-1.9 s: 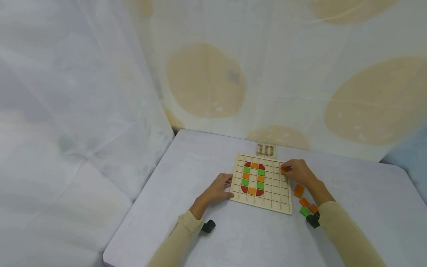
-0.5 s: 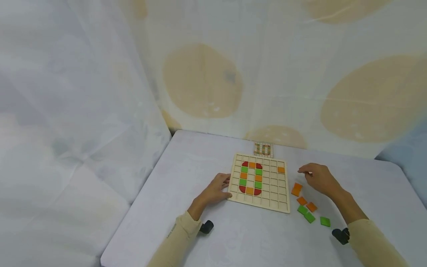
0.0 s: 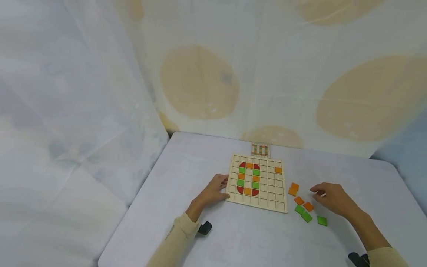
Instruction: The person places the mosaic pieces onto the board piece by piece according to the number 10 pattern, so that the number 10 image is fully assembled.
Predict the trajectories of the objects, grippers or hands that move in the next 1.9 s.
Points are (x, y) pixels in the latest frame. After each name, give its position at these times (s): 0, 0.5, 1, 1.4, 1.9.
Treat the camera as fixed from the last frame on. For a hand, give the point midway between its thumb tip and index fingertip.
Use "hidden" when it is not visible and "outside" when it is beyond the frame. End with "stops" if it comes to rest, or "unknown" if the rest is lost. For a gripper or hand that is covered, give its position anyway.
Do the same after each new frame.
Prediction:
green square tile: (322, 221) (322, 221) (322, 218) (317, 210) hidden
right hand: (312, 195) (318, 213) (318, 219) (313, 210) unknown

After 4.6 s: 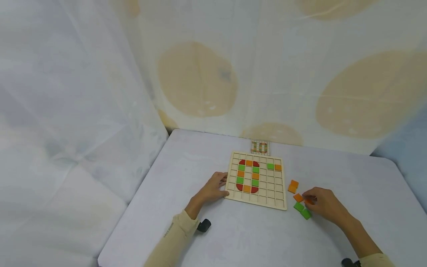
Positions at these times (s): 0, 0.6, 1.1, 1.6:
orange square tile: (309, 202) (311, 201) (301, 187) hidden
right hand: (304, 202) (306, 202) (296, 188) unknown

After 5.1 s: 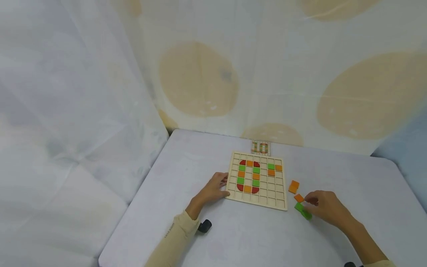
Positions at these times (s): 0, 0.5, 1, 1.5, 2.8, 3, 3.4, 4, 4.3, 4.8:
green square tile: (306, 214) (307, 213) (308, 204) (280, 184) (272, 179) stops
orange square tile: (295, 184) (295, 184) (295, 184) (295, 184) (295, 184) (295, 184) (295, 184) (294, 184) (289, 183) (274, 186)
right hand: (303, 205) (305, 216) (306, 206) (279, 185) (272, 182) (277, 178) (292, 180) (293, 185) (288, 183) (272, 186)

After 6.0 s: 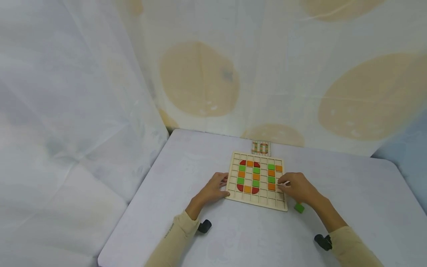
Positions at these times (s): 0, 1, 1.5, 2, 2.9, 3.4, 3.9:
orange square tile: hidden (291, 191) (286, 192) (280, 194) stops
right hand: (278, 186) (289, 192) (284, 193) (277, 195) (288, 199) (295, 207) (292, 204)

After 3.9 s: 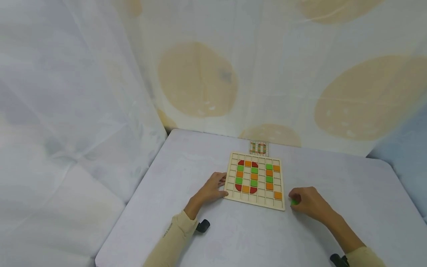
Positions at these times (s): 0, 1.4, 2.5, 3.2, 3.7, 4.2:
green square tile: (295, 202) (270, 193) (270, 194) (270, 194) (270, 194) hidden
orange square tile: hidden hidden (298, 195) (302, 196) (281, 186) hidden
right hand: (290, 203) (269, 196) (293, 196) (304, 197) (279, 187) unknown

